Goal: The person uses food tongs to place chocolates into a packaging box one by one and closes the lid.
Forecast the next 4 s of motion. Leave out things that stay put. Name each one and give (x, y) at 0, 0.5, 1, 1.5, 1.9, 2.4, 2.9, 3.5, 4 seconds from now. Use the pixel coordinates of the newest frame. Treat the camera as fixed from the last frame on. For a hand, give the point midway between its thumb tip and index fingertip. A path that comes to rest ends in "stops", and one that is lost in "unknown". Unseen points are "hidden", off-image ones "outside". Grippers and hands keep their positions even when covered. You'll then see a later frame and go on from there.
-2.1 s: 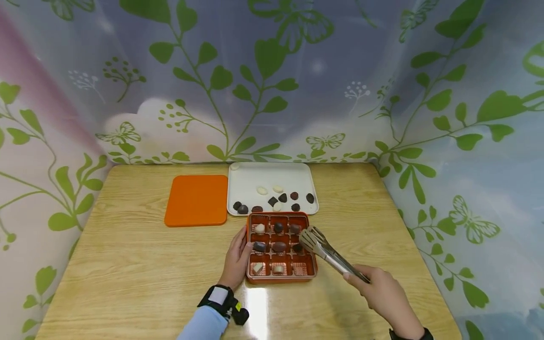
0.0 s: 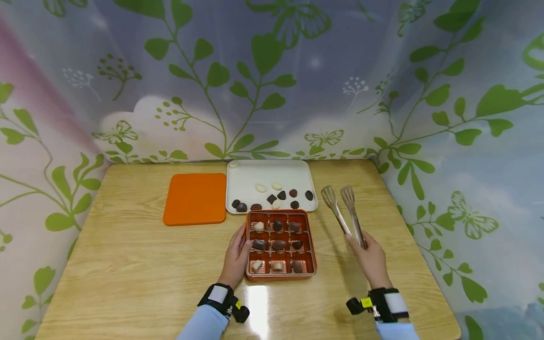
metal food tongs: (348, 216) (339, 209) (337, 208) (336, 208) (335, 210) stops
right hand: (345, 232) (339, 217) (338, 215) (335, 216) (337, 217) (311, 223) (309, 230) stops

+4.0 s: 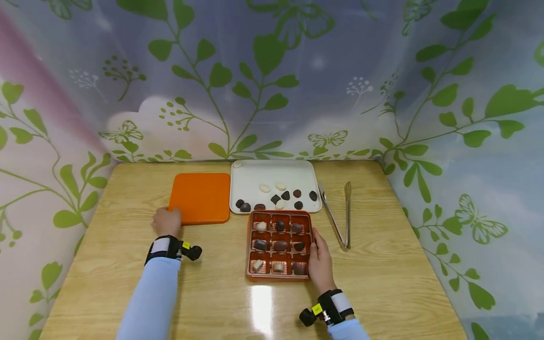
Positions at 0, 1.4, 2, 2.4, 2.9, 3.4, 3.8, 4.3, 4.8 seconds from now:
orange square lid: (200, 197) (269, 227) (283, 237) (288, 236) (282, 241) stops
orange chocolate box with compartments: (280, 246) (281, 256) (281, 256) (281, 256) hidden hidden hidden hidden hidden
left hand: (177, 208) (231, 233) (249, 234) (257, 233) (251, 237) (250, 241) (253, 240) (255, 206) (262, 205)
right hand: (312, 231) (316, 230) (316, 233) (319, 232) (311, 234) (310, 236) (312, 237) (310, 206) (303, 206)

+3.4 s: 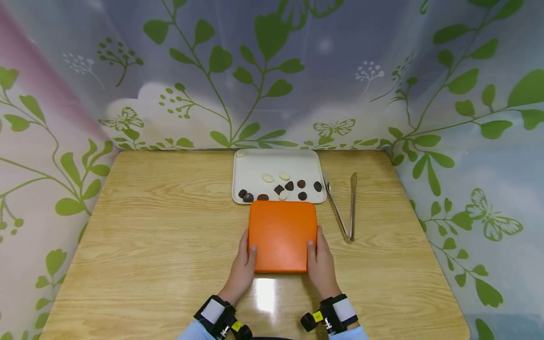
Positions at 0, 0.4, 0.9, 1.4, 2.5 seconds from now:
left hand: (252, 233) (255, 232) (257, 198) (265, 196) (255, 225)
right hand: (313, 229) (315, 230) (314, 199) (307, 198) (314, 225)

